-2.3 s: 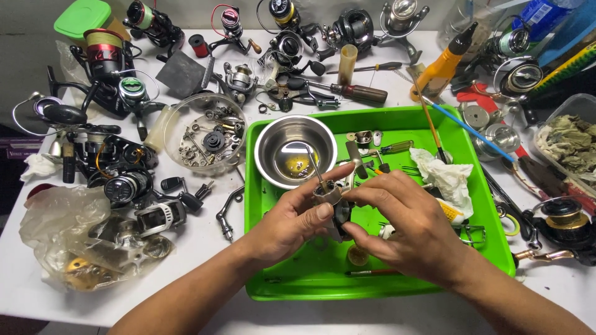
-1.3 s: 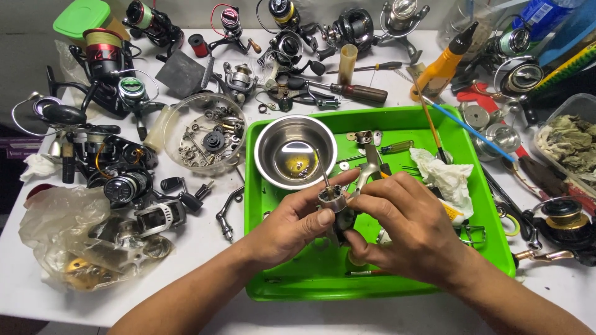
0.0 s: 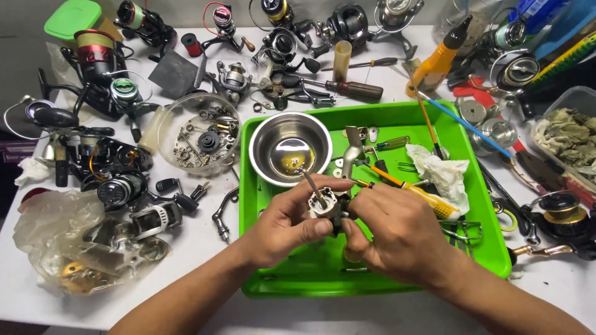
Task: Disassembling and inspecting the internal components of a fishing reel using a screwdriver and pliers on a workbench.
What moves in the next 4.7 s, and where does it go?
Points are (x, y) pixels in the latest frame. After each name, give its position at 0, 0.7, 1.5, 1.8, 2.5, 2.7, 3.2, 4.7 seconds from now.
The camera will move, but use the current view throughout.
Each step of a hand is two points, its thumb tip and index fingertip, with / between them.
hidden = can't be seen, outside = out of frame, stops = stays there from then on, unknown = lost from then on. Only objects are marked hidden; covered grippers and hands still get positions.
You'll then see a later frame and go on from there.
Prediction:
silver and black fishing reel body: (329, 210) (329, 212) (329, 207) (331, 208) (333, 211) (331, 208) (327, 241) (329, 222)
round metal drive gear with axle: hidden hidden (340, 214) (342, 216) (346, 216) (342, 214) (325, 253) (329, 234)
left hand: (329, 225)/(348, 187) (331, 227)/(349, 193) (328, 216)/(348, 182) (327, 215)/(350, 183) (333, 214)/(354, 185) (324, 206)/(350, 178) (332, 217)/(354, 243) (339, 246)/(346, 203)
right hand: (345, 221)/(358, 220) (345, 221)/(360, 228) (338, 227)/(344, 194) (338, 229)/(346, 200) (340, 229)/(353, 200) (342, 225)/(348, 202) (363, 222)/(352, 195) (368, 226)/(365, 220)

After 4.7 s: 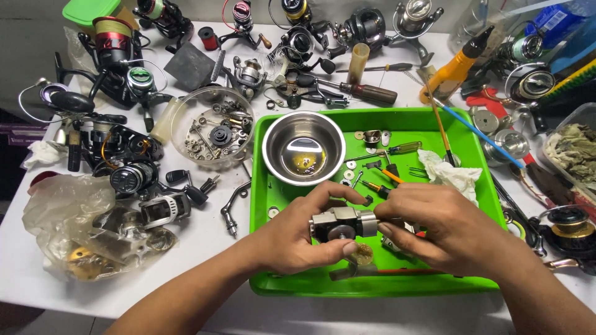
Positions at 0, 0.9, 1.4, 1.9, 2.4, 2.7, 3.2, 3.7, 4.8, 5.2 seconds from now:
silver and black fishing reel body: (342, 222) (341, 222) (342, 224) (342, 223) (340, 222) (342, 224) (342, 225) (342, 224) (345, 207) (341, 198)
round metal drive gear with axle: (342, 234) (341, 234) (341, 237) (341, 236) (340, 235) (342, 237) (342, 237) (342, 237) (356, 216) (369, 201)
left hand: (352, 247)/(360, 205) (352, 247)/(351, 206) (352, 250)/(354, 209) (353, 249)/(353, 208) (353, 250)/(352, 209) (353, 251)/(355, 209) (355, 252)/(354, 212) (356, 253)/(356, 212) (341, 218)/(351, 182) (329, 203)/(339, 172)
right hand: (380, 229)/(377, 223) (384, 230)/(378, 218) (384, 224)/(380, 223) (385, 224)/(385, 232) (382, 227)/(378, 223) (383, 224)/(384, 228) (383, 223)/(385, 230) (382, 222)/(385, 229) (361, 222)/(362, 213) (378, 207)/(377, 206)

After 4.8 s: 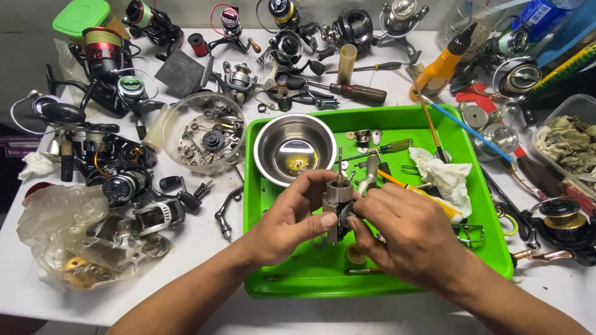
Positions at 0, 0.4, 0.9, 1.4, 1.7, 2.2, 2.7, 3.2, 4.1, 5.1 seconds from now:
silver and black fishing reel body: (336, 207) (331, 198) (319, 201) (316, 203) (309, 201) (306, 202) (305, 201) (306, 199) (307, 201) (314, 208)
round metal drive gear with axle: (347, 215) (360, 200) (359, 208) (363, 211) (362, 221) (357, 226) (359, 229) (359, 230) (351, 216) (343, 210)
left hand: (332, 217)/(341, 182) (320, 203)/(329, 172) (309, 215)/(317, 174) (304, 218)/(316, 177) (297, 215)/(310, 174) (295, 219)/(305, 176) (294, 220)/(304, 173) (293, 220)/(304, 173) (295, 221)/(306, 173) (343, 227)/(336, 164)
right hand: (352, 220)/(353, 211) (368, 206)/(368, 204) (371, 211)/(367, 213) (375, 216)/(373, 214) (375, 224)/(369, 220) (368, 227)/(360, 222) (368, 226)/(363, 227) (369, 227)/(365, 229) (350, 225)/(359, 216) (353, 219)/(354, 203)

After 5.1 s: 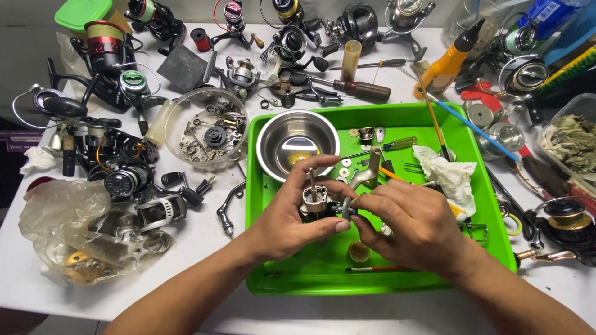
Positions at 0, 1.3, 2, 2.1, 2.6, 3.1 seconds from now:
silver and black fishing reel body: (317, 206) (305, 195) (318, 203) (317, 199) (327, 209) (325, 206)
round metal drive gear with axle: (346, 208) (337, 197) (346, 207) (347, 209) (342, 209) (342, 208)
left hand: (346, 225)/(339, 161) (333, 210)/(325, 148) (343, 220)/(339, 157) (334, 214)/(337, 156) (316, 240)/(342, 155) (320, 238)/(333, 145)
right hand: (355, 217)/(357, 201) (360, 228)/(361, 217) (355, 216)/(355, 202) (357, 216)/(357, 202) (348, 215)/(355, 207) (347, 216)/(353, 208)

